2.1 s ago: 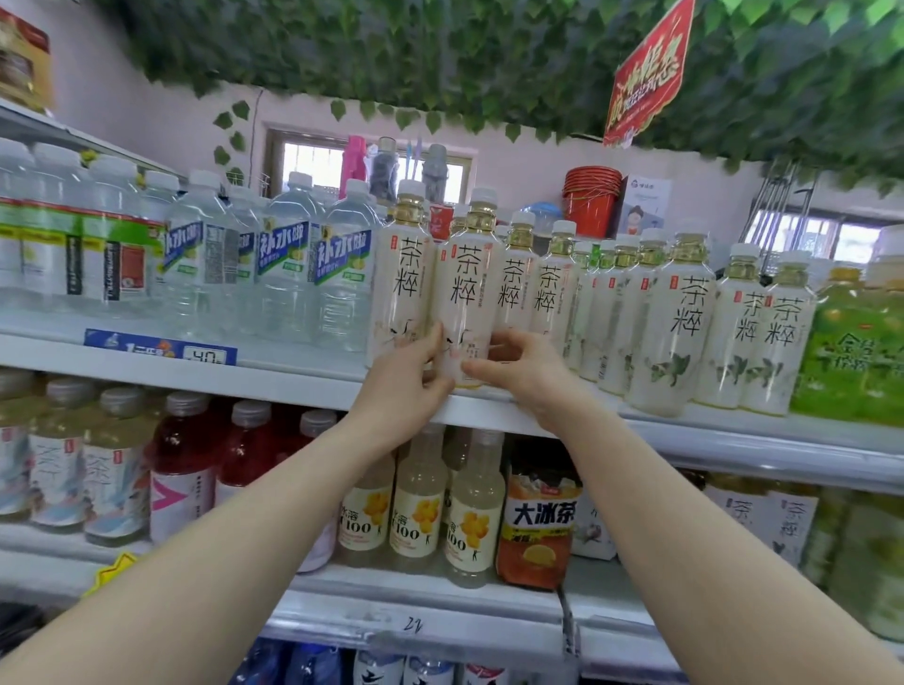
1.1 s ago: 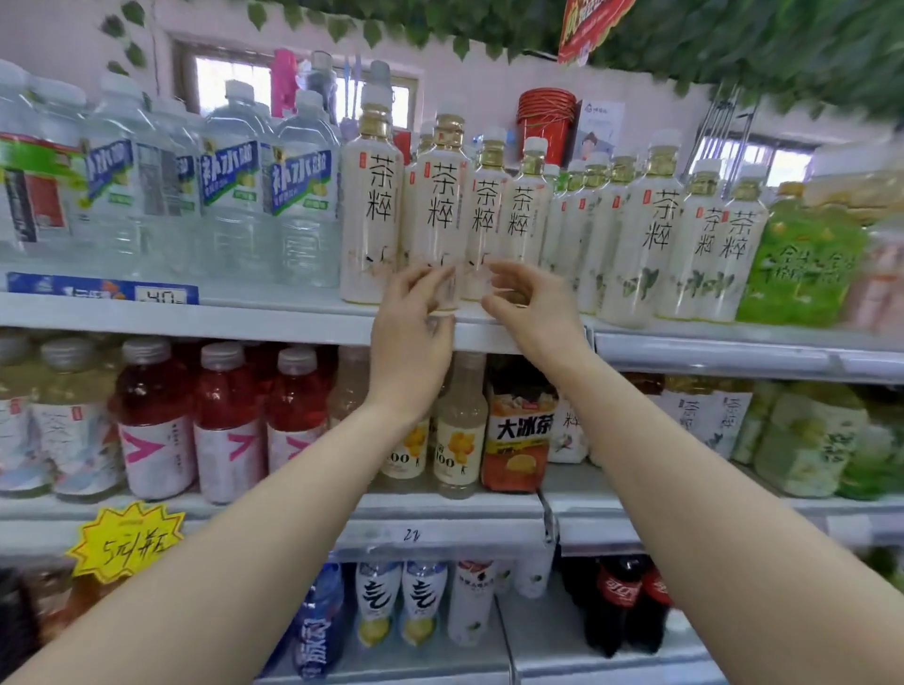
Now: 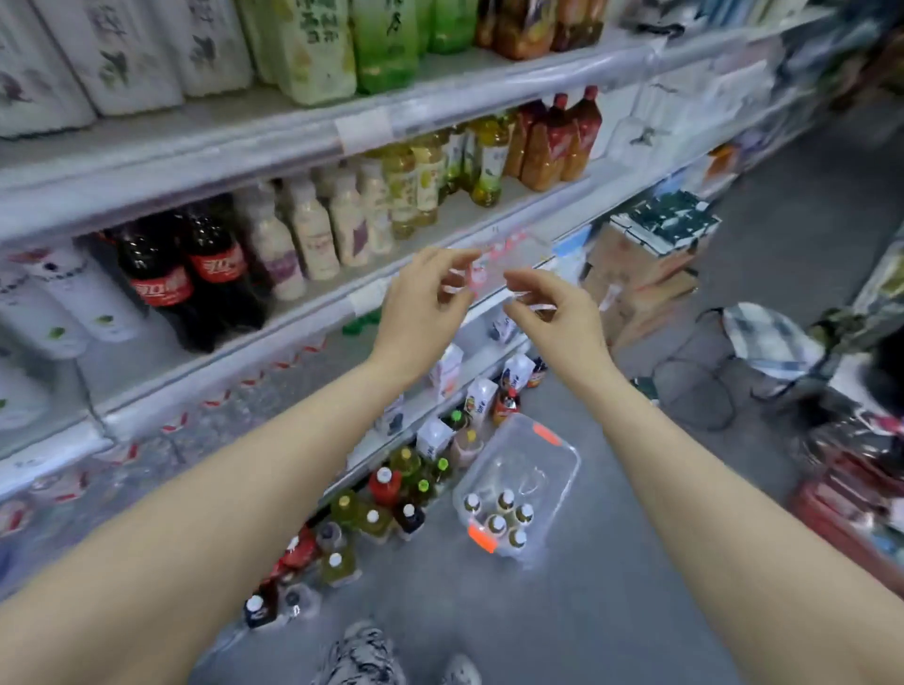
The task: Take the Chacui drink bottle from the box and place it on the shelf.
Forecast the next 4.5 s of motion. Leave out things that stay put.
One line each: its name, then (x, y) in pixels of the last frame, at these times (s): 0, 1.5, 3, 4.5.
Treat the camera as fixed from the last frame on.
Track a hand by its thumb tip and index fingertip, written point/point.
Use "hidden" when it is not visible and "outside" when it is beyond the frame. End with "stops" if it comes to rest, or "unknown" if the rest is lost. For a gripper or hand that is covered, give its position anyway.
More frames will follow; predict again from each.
white-label Chacui tea bottle: (506, 501) (506, 501) (510, 472) (537, 319)
left hand: (467, 292)/(478, 255) (488, 486)/(492, 475) (506, 489)/(509, 460) (534, 343)/(516, 276)
right hand: (510, 306)/(503, 279) (509, 505)/(512, 489) (526, 446)/(515, 461) (529, 302)/(531, 292)

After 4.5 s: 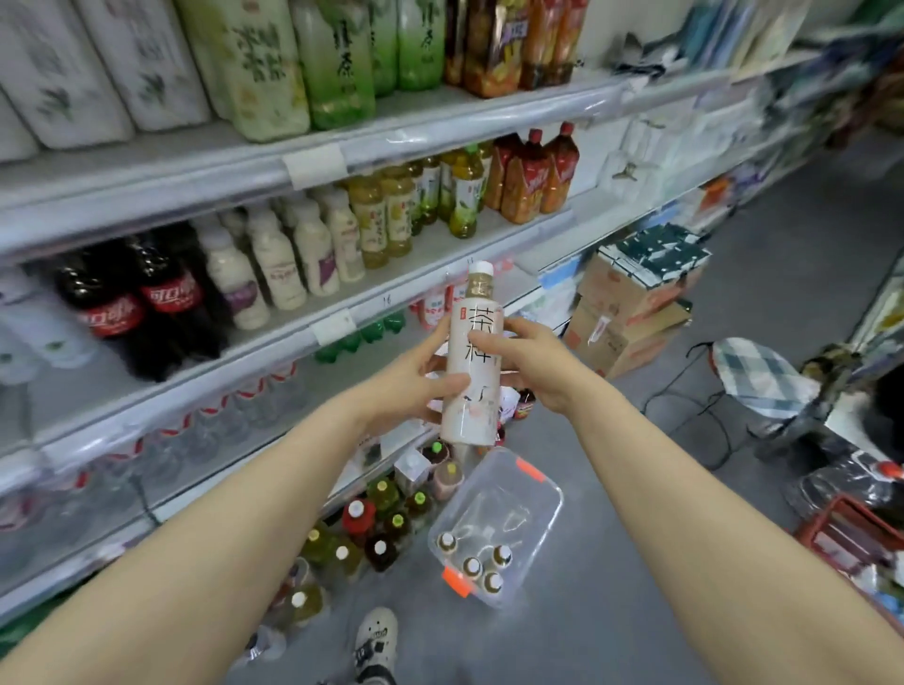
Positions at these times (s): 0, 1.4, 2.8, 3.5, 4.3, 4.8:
white-label Chacui tea bottle: (475, 357) outside hidden hidden hidden hidden
left hand: (470, 383)/(456, 312) outside unknown
right hand: (469, 339)/(477, 327) outside unknown

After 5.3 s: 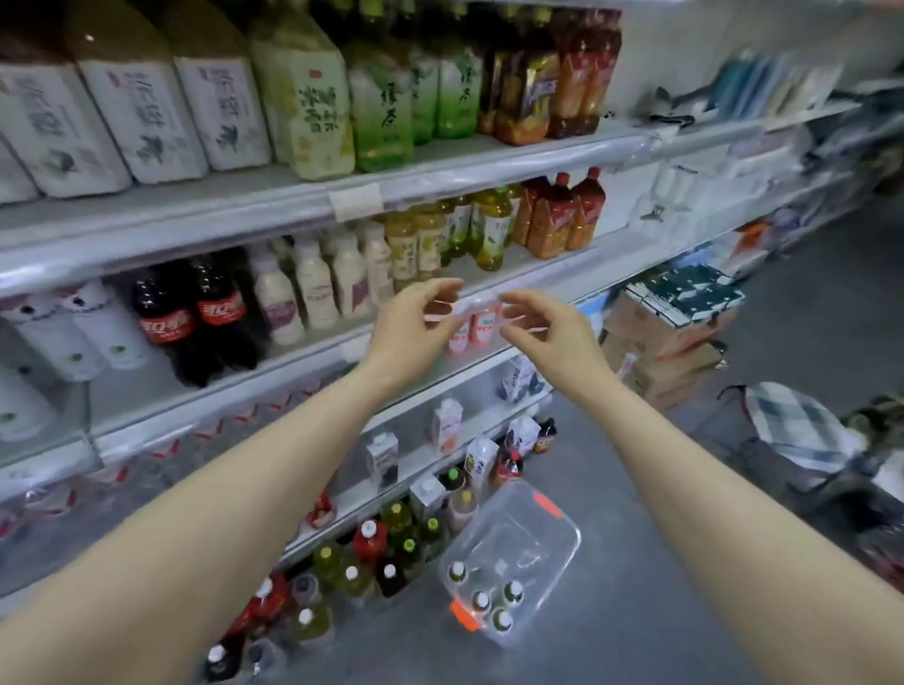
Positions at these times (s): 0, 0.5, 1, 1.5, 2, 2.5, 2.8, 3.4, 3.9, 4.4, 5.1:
white-label Chacui tea bottle: (511, 593) (511, 593) (511, 593) (511, 593) (513, 588) (513, 570) (511, 572) (513, 558) (517, 539) (537, 492) (435, 425)
left hand: (458, 319)/(460, 286) (541, 422)/(545, 399) (518, 488)/(523, 470) (504, 544)/(507, 531) (501, 568)/(504, 559) (498, 572)/(505, 562) (500, 581)/(505, 561) (512, 582)/(508, 539) (521, 565)/(509, 517) (547, 533)/(527, 462) (454, 491)/(412, 390)
right hand: (503, 329)/(500, 302) (584, 441)/(576, 417) (554, 504)/(551, 484) (525, 563)/(527, 551) (512, 595)/(519, 583) (509, 558)/(514, 555) (512, 551)/(511, 552) (527, 527)/(519, 533) (523, 523)/(522, 517) (540, 472)/(541, 464) (432, 401)/(438, 376)

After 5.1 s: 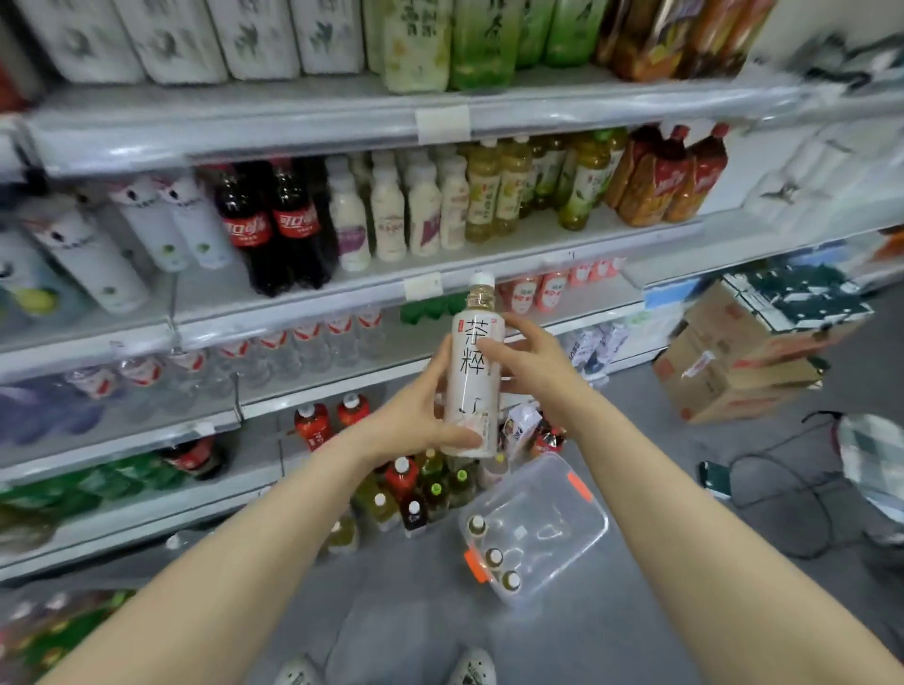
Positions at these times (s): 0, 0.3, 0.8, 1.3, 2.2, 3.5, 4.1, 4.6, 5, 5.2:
white-label Chacui tea bottle: (475, 370) (358, 294) (57, 33) outside outside outside outside outside hidden hidden
left hand: (481, 439)/(457, 329) (369, 377)/(333, 243) (102, 185)/outside outside unknown
right hand: (476, 344)/(488, 321) (361, 262)/(379, 232) outside outside unknown

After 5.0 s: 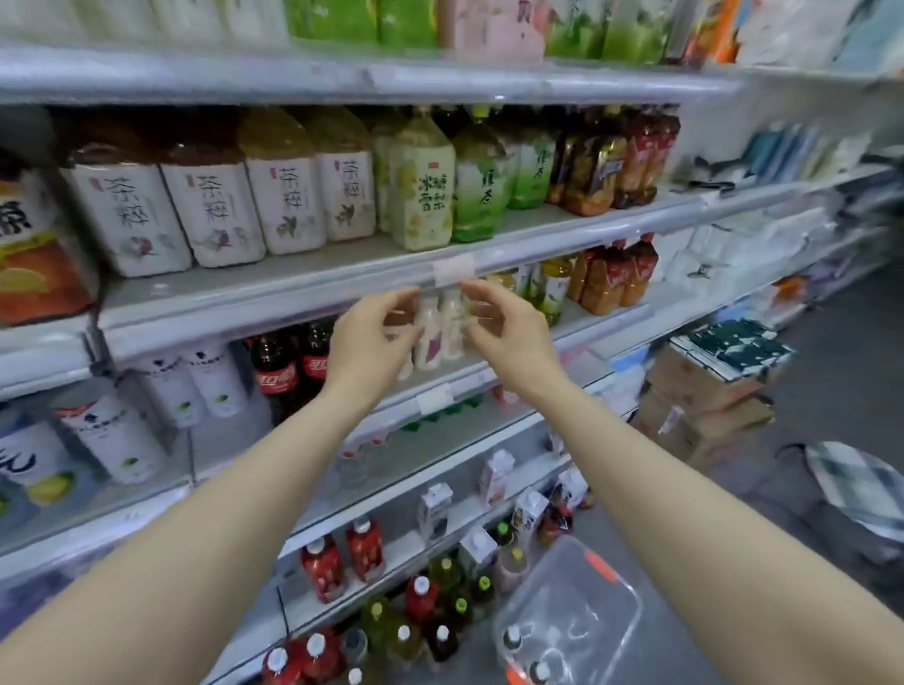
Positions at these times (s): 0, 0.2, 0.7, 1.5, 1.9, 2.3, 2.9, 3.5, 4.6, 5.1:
Chacui tea bottle with green leaf label: (511, 638) (511, 638) (511, 638) (511, 638) (511, 638) (519, 642) (529, 618) (555, 597) (543, 441) (461, 342)
left hand: (417, 328)/(416, 291) (508, 360)/(507, 328) (590, 462)/(585, 434) (533, 605)/(529, 580) (518, 642)/(515, 615) (518, 644)/(515, 623) (532, 642)/(525, 622) (566, 631)/(543, 580) (567, 490)/(526, 405) (476, 411)/(435, 299)
right hand: (472, 328)/(462, 287) (551, 359)/(540, 324) (618, 473)/(604, 453) (569, 604)/(560, 586) (537, 640)/(532, 622) (517, 649)/(515, 635) (532, 605)/(533, 601) (556, 547)/(548, 556) (542, 418)/(537, 400) (461, 314)/(461, 296)

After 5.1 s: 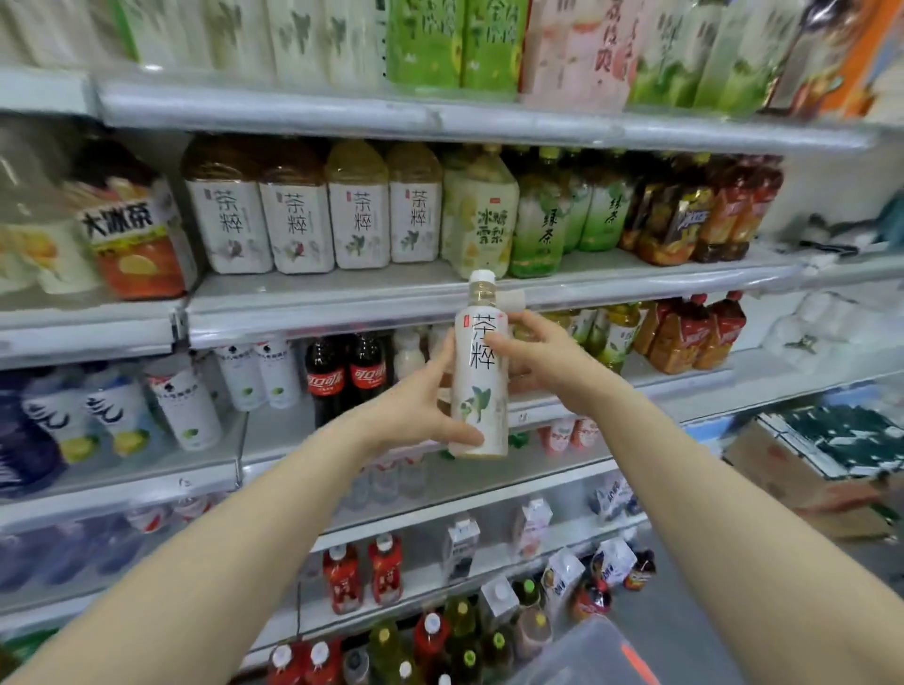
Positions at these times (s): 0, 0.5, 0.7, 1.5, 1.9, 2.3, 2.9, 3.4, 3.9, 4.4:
Chacui tea bottle with green leaf label: (480, 369) (381, 191) (325, 101) outside outside outside outside outside hidden hidden
left hand: (481, 440)/(462, 323) (379, 276)/(353, 132) (326, 204)/(292, 36) (249, 6)/outside (250, 53)/outside (244, 61)/outside (273, 101)/(259, 37) (447, 310)/(446, 267) (599, 467)/(604, 429) (593, 577)/(592, 541)
right hand: (483, 341)/(491, 323) (376, 165)/(400, 141) (315, 73)/(352, 44) outside outside outside (287, 27)/outside (480, 293)/(485, 265) (635, 468)/(636, 447) (635, 599)/(634, 579)

